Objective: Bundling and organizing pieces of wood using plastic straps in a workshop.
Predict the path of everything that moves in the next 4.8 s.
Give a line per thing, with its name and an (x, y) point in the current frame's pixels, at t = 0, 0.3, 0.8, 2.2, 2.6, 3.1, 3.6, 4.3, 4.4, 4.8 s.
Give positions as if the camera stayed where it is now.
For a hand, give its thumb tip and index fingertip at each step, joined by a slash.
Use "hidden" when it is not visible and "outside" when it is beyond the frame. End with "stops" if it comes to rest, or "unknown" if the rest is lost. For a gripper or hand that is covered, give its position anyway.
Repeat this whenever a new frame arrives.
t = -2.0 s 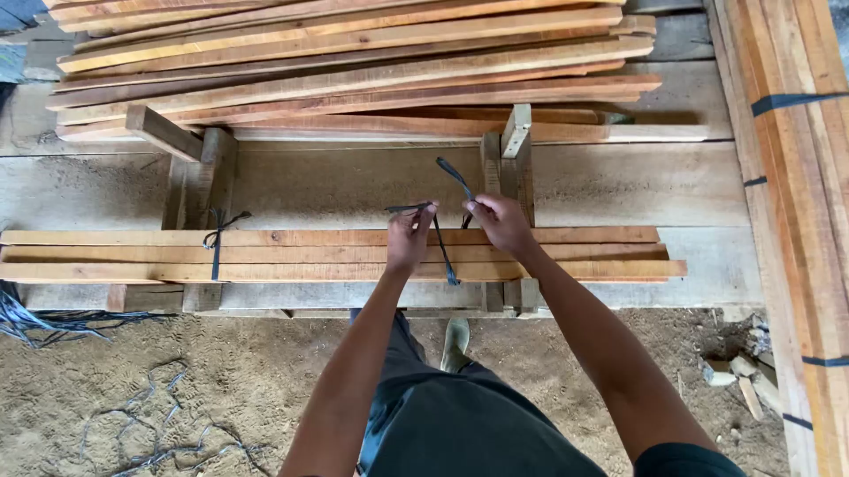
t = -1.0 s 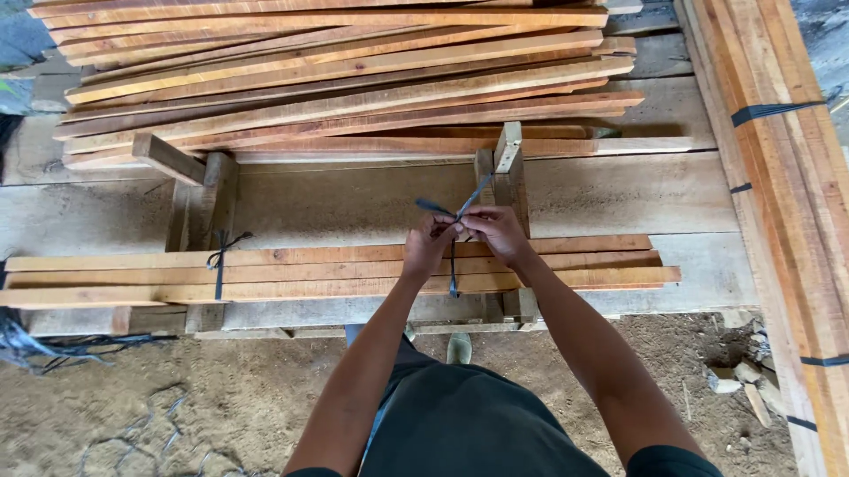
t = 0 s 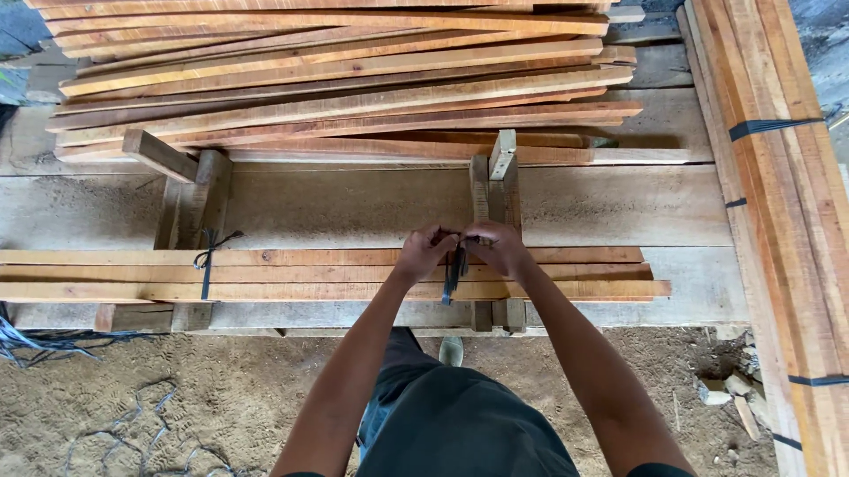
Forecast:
left hand: (458, 238)/(458, 234) (448, 230)/(455, 226) (460, 235)/(449, 254) (460, 221)/(459, 229) (448, 224)/(444, 234) (438, 232)/(430, 237) (444, 249)/(433, 251) (433, 219)/(445, 233) (434, 229)/(446, 242) (433, 248)/(439, 266)
right hand: (467, 241)/(459, 234) (471, 235)/(459, 228) (479, 232)/(464, 222) (470, 233)/(468, 223) (465, 220)/(468, 220) (451, 227)/(452, 221) (459, 220)/(479, 229) (455, 205)/(453, 212) (454, 203)/(459, 205) (454, 193)/(457, 206)

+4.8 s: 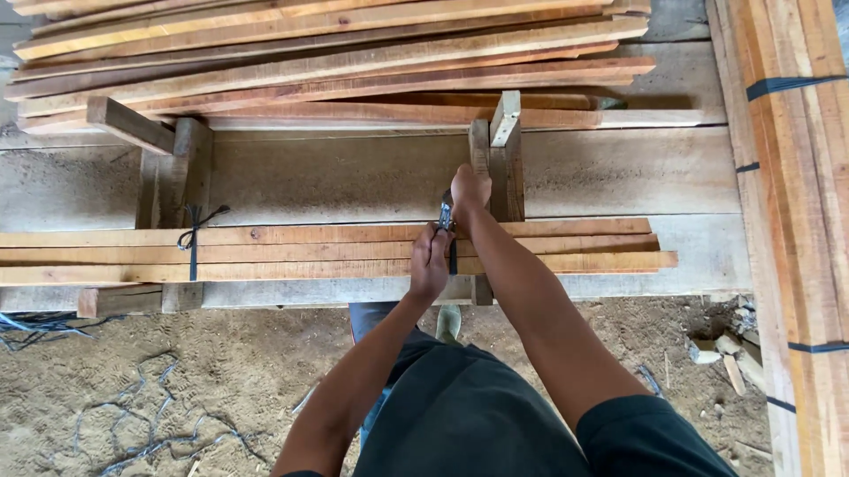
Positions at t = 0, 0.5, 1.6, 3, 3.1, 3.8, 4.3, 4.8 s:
left hand: (441, 228)/(447, 247) (441, 220)/(444, 246) (440, 237)/(450, 250) (430, 213)/(436, 227) (420, 200)/(426, 218) (431, 228)/(432, 246) (437, 220)/(442, 232) (442, 217)/(439, 233)
right hand: (460, 167)/(463, 180) (432, 186)/(435, 206) (429, 208)/(436, 216) (420, 183)/(431, 196) (421, 179)/(432, 192) (425, 183)/(434, 196) (429, 193)/(438, 205) (468, 183)/(466, 194)

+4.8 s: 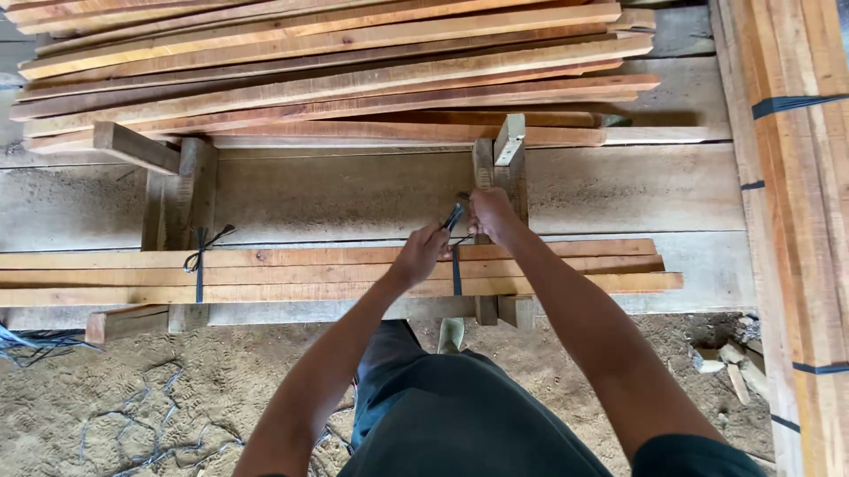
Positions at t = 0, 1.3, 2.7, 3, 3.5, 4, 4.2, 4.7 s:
left hand: (450, 232)/(447, 248) (438, 241)/(429, 237) (466, 231)/(462, 235) (468, 239)/(460, 228) (462, 239)/(454, 230) (460, 239)/(451, 235) (462, 240)/(441, 230) (455, 245)/(434, 229)
right hand: (474, 196)/(473, 207) (462, 258)/(463, 261) (477, 233)/(461, 202) (456, 209)/(449, 178) (457, 214)/(456, 195) (463, 250)/(459, 236) stops

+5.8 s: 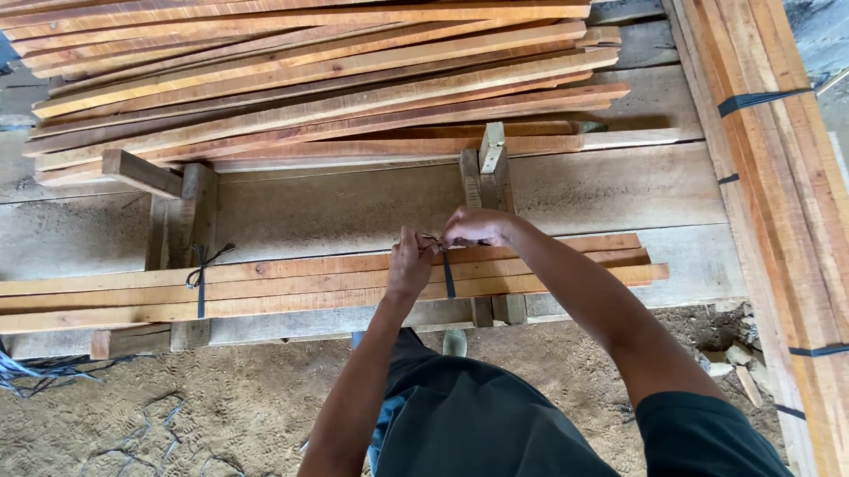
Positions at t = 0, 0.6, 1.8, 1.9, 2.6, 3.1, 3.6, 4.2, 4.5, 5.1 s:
black plastic strap: (447, 269) (450, 271) (452, 274) (453, 277) (450, 266) (453, 266) (457, 295) hidden hidden hidden
left hand: (438, 249)/(421, 244) (453, 253)/(441, 247) (453, 256)/(439, 257) (461, 254)/(443, 256) (445, 256)/(445, 263) (447, 260)/(444, 268) (391, 267)/(380, 255) (241, 279)/(227, 256) (232, 278)/(222, 259) (229, 281)/(221, 261)
right hand: (445, 244)/(447, 247) (445, 239)/(447, 245) (446, 238)/(448, 237) (448, 237)/(449, 237) (422, 222)/(450, 232) (438, 229)/(449, 229) (419, 220)/(436, 247) (420, 250)/(430, 231) (415, 251)/(428, 243) (418, 254)/(435, 253)

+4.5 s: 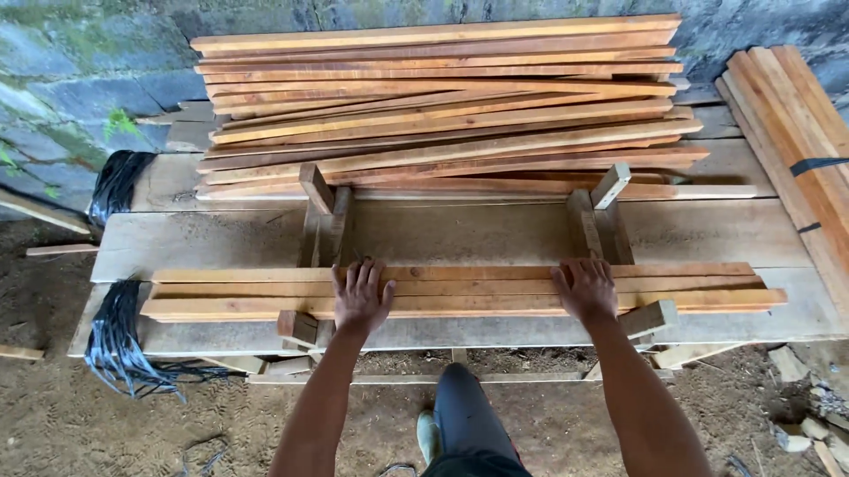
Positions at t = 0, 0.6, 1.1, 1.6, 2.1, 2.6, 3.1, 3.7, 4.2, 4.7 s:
bundle of wooden slats: (464, 290) (464, 293) (465, 290) (459, 270) (459, 259) (464, 257) (467, 255) (455, 254) (457, 253) (467, 254)
black plastic strap: hidden hidden hidden (570, 289) (570, 284) (588, 247) (587, 246) (585, 244) (587, 245) (594, 246)
left hand: (392, 283)/(382, 266) (389, 285)/(381, 268) (390, 278)/(384, 265) (377, 234)/(370, 251) (405, 243)/(403, 234) (434, 267)/(413, 238) (438, 270)/(414, 238) (397, 266)/(387, 238) (441, 279)/(423, 240) (491, 276)/(486, 238)
right hand: (554, 270)/(565, 264) (555, 273)/(570, 274) (557, 267)/(568, 271) (555, 216)/(567, 235) (541, 229)/(552, 228) (502, 275)/(519, 239) (502, 269)/(520, 236) (499, 269)/(518, 236) (500, 269)/(520, 236) (520, 269)/(522, 232)

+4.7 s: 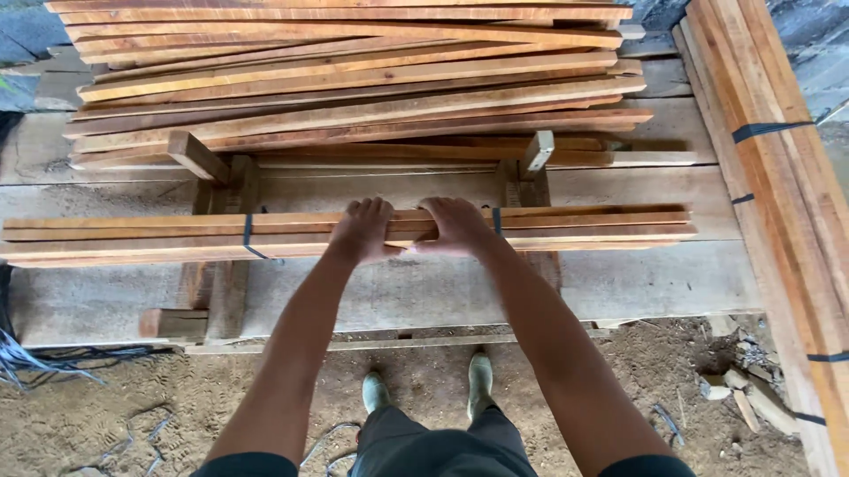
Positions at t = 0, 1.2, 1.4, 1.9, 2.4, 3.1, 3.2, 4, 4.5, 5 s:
bundle of wooden slats: (365, 233) (380, 240) (382, 238) (385, 239) (385, 240) (382, 242) (381, 242) (386, 243) (380, 243) (377, 242)
black plastic strap: (496, 221) (505, 266) (506, 265) (512, 268) (512, 269) (499, 220) (498, 221) (507, 237) (500, 279) (503, 233)
left hand: (394, 255)/(386, 215) (508, 255)/(513, 215) (509, 252)/(513, 214) (511, 253)/(513, 217) (513, 254)/(513, 218) (561, 253)/(537, 212) (558, 249)/(535, 215) (411, 262)/(391, 215) (369, 263)/(341, 223) (365, 260)/(335, 229)
right hand: (414, 250)/(421, 208) (607, 252)/(605, 206) (606, 249)/(606, 208) (623, 247)/(637, 200) (622, 244)/(639, 210) (578, 243)/(595, 214) (578, 244)/(595, 213) (586, 216)/(595, 219) (445, 265)/(460, 218) (403, 262)/(430, 225)

